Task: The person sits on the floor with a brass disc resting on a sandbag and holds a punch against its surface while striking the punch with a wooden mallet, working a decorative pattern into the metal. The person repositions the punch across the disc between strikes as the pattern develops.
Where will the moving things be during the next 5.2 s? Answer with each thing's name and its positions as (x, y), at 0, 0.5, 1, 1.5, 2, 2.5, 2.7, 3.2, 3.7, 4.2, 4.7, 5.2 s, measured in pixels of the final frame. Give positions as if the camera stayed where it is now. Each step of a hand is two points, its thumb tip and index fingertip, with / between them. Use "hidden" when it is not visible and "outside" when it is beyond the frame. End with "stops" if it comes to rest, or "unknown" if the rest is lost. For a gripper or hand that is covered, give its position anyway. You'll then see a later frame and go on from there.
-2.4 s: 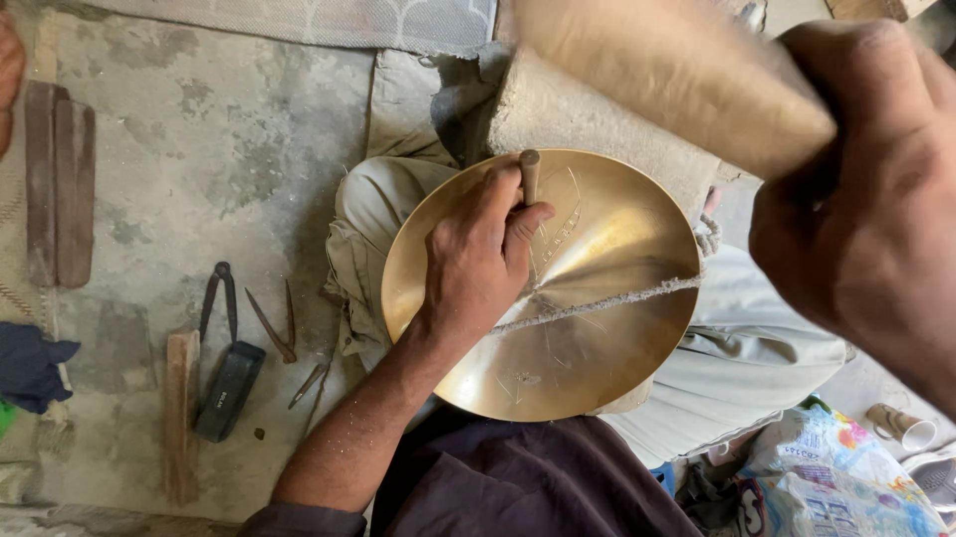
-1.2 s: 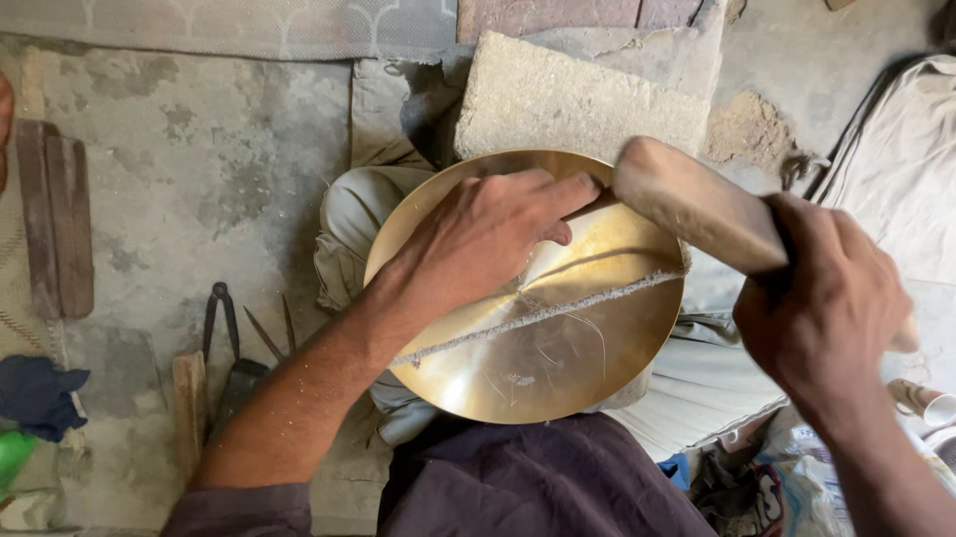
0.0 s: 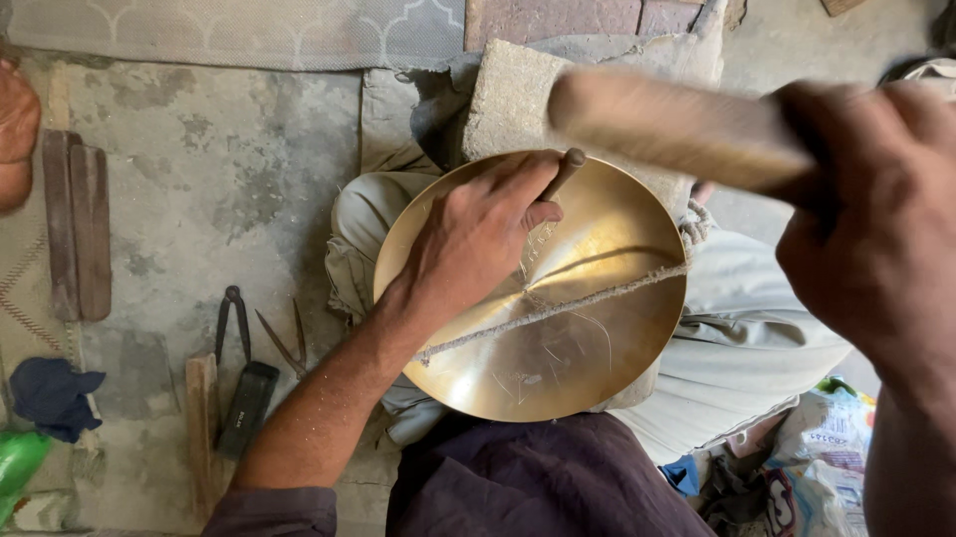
metal punch: (556, 182) (593, 207) (331, 292) (434, 323) (515, 190) (521, 184) (527, 203) (557, 200) (617, 239) (640, 294) (627, 251) (576, 210)
wooden mallet: (732, 142) (832, 222) (791, 373) (793, 393) (784, 344) (729, 136) (684, 149) (718, 158) (804, 284) (702, 348) (784, 323) (705, 206)
left hand: (555, 208)/(554, 164) (549, 211)/(591, 188) (363, 292)/(339, 274) (460, 332)/(437, 311) (537, 205)/(508, 194) (540, 205)/(514, 175) (549, 215)/(526, 164) (568, 228)/(560, 181) (573, 236)/(610, 219) (602, 266)/(622, 286) (588, 240)/(624, 222) (559, 230)/(570, 197)
right hand: (788, 171)/(797, 105) (745, 275)/(786, 236) (749, 366)/(777, 365) (742, 383)/(760, 373) (730, 364)/(765, 345) (796, 174)/(796, 115) (765, 146)/(727, 98) (799, 204)/(776, 145) (714, 329)/(790, 284) (709, 380)/(737, 344) (710, 365)/(776, 329) (781, 258)/(775, 198)

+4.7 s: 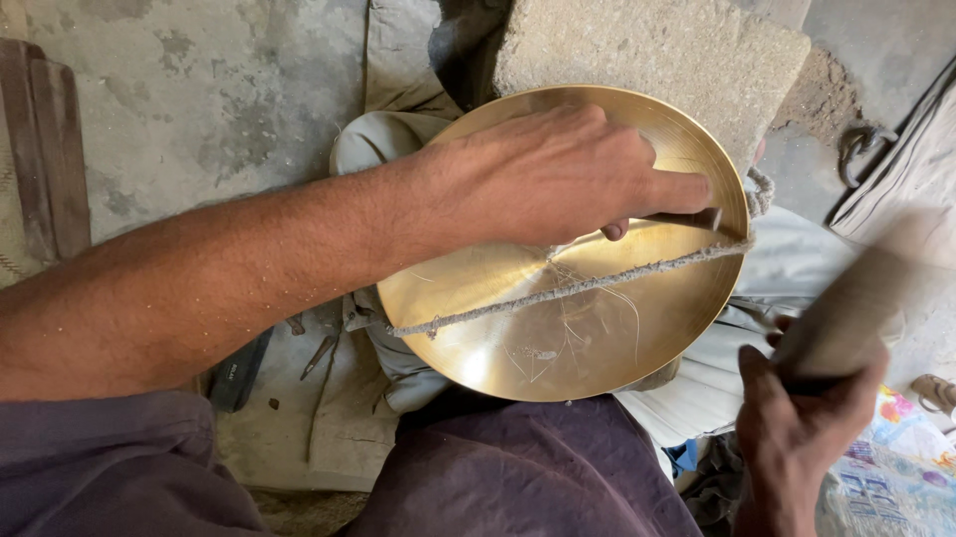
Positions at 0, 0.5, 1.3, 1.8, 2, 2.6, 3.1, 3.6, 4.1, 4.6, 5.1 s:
metal punch: (675, 218) (619, 165) (583, 132) (604, 149) (630, 158) (659, 193) (547, 165) (589, 165) (625, 178) (349, 261) (375, 297)
wooden mallet: (844, 313) (786, 168) outside (849, 133) outside (922, 194) (748, 122) (858, 127) (812, 240) (838, 368) (847, 442)
left hand: (628, 202)/(675, 182) (595, 188)/(613, 148) (597, 162)/(585, 108) (620, 187)/(614, 135) (615, 191)/(631, 141) (601, 189)/(651, 177) (567, 184)/(548, 148) (607, 188)/(594, 141) (621, 211)/(644, 158) (395, 278)/(372, 248) (400, 314)/(369, 265)
right hand: (748, 353)/(832, 319) (874, 238)/(889, 162) (929, 114)/(889, 44) (955, 176)/(933, 117) (877, 225)/(895, 178) (815, 262)/(889, 204) (864, 153)/(842, 82) (940, 157)/(937, 85) (848, 282)/(870, 215) (772, 381)/(822, 367) (759, 426)/(803, 399)

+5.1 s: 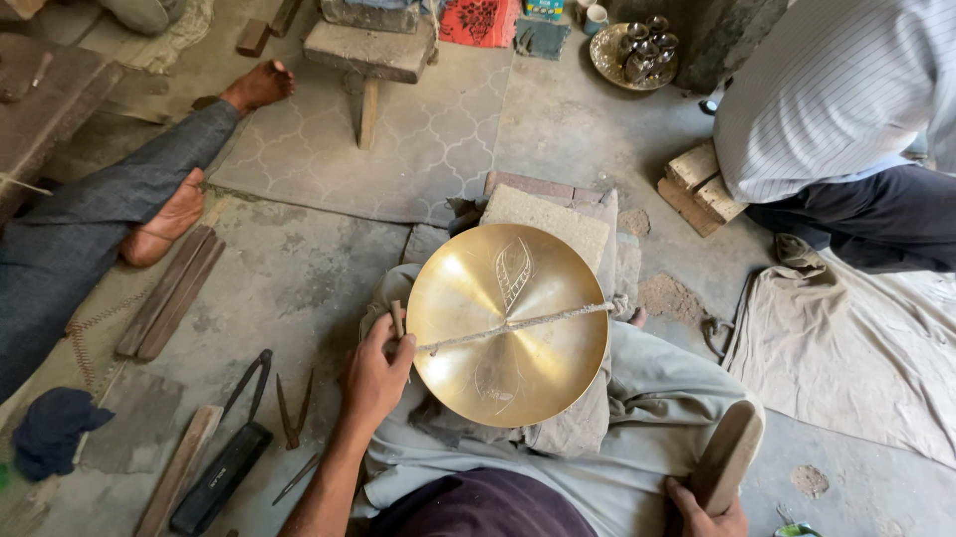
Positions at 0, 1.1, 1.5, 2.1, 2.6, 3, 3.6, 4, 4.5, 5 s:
metal punch: (399, 325) (415, 291) (507, 233) (535, 218) (528, 220) (527, 220) (528, 229) (527, 231) (545, 225) (550, 231)
wooden mallet: (724, 465) (697, 447) (695, 369) (674, 189) (600, 168) (598, 177) (582, 196) (588, 187) (678, 283) (704, 230)
left hand: (412, 334)/(399, 309) (436, 299)/(419, 293) (522, 239)/(505, 229) (546, 226)/(533, 207) (543, 228)/(525, 212) (543, 228)/(522, 216) (541, 230)/(523, 223) (543, 240)/(526, 239) (552, 238)/(545, 216) (550, 244)/(561, 212)
right hand: (663, 462)/(690, 443) (664, 447)/(685, 454) (660, 384)/(685, 376) (669, 238)/(681, 204) (638, 191)/(626, 167) (635, 193)/(617, 169) (643, 205)/(617, 179) (648, 208)/(618, 178) (657, 323)/(687, 296) (659, 253)/(689, 226)

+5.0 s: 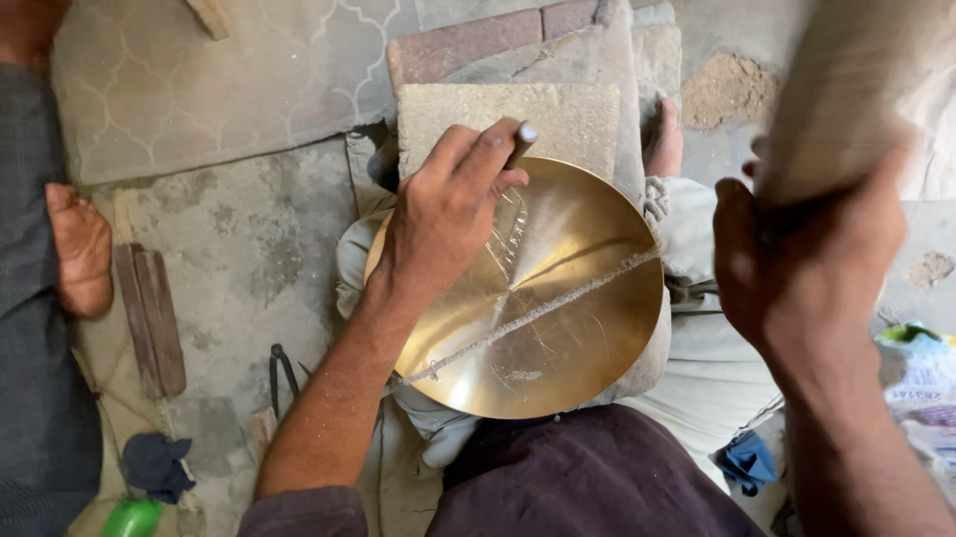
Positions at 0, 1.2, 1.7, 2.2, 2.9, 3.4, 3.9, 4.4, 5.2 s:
metal punch: (514, 157) (529, 162) (536, 166) (395, 202) (493, 137) (498, 141) (521, 147) (537, 145) (533, 157)
wooden mallet: (836, 112) (786, 120) (731, 125) (803, 318) outside outside outside (767, 24) (731, 56)
left hand: (522, 175)/(522, 120) (508, 182)/(526, 143) (490, 189)/(528, 158) (422, 210)/(398, 209) (518, 160)/(480, 109) (523, 164)/(486, 115) (529, 173)/(510, 122) (538, 179)/(526, 125) (530, 191)/(526, 137)
right hand: (727, 175)/(799, 110) (723, 178)/(756, 126) (721, 219)/(737, 154) (753, 335)/(791, 306) (750, 105)/(798, 15) (753, 1)/outside (724, 54)/outside (708, 102)/(722, 14) (740, 115)/(732, 69)

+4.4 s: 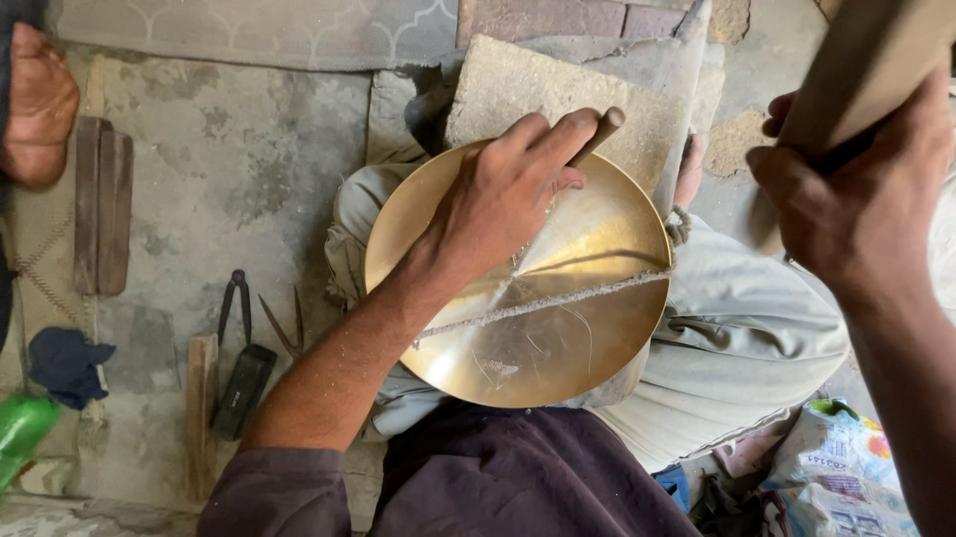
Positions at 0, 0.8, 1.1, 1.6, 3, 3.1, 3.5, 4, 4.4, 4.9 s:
metal punch: (592, 143) (585, 154) (582, 159) (578, 165) (527, 125) (525, 123) (535, 118) (515, 119) (500, 126) (490, 136)
wooden mallet: (854, 92) (800, 114) (717, 135) (721, 138) (822, 86) (849, 89) (810, 34) (806, 24) (651, 41) (618, 51)
left hand: (580, 177)/(589, 120) (569, 187)/(587, 131) (567, 188)/(579, 139) (560, 193)/(577, 145) (536, 159)/(516, 98) (534, 154)/(515, 97) (537, 154)/(524, 101) (527, 148)/(503, 98) (520, 153)/(488, 107) (517, 161)/(479, 123)
right hand: (771, 150)/(818, 70) (787, 172)/(797, 127) (795, 166)/(782, 127) (784, 179)/(773, 122) (816, 185)/(805, 204) (795, 152)/(790, 163) (760, 98)/(763, 87) (780, 91)/(760, 36) (760, 79)/(755, 1) (731, 83)/(694, 21)

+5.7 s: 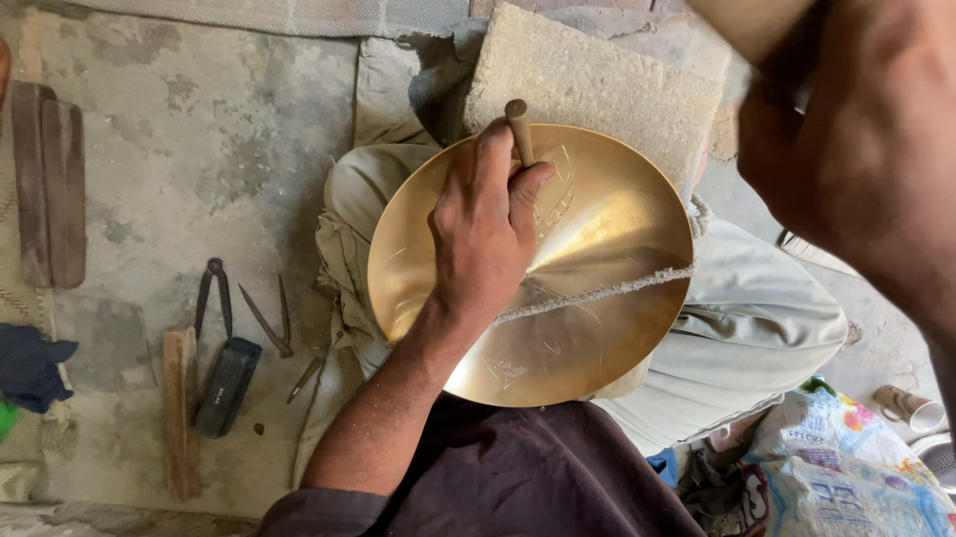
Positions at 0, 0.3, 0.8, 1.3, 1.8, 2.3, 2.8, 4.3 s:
metal punch: (521, 139) (529, 150) (533, 159) (268, 314) (354, 375) (349, 339) (342, 291) (359, 302)
wooden mallet: (762, 30) (691, 56) (760, 133) (777, 398) (797, 444) (803, 402) (790, 379) (788, 397)
left hand: (551, 165)/(513, 117) (553, 173)/(518, 132) (552, 179)/(518, 154) (299, 315)/(263, 289) (384, 387)/(352, 344) (369, 346)/(343, 308) (371, 287)/(331, 252) (379, 308)/(353, 275)
right hand: (765, 79)/(747, 36) (800, 84)/outside (855, 125)/(812, 70) (745, 380)/(763, 384) (744, 420)/(758, 406) (729, 392)/(748, 378) (727, 372)/(745, 364) (731, 390)/(736, 383)

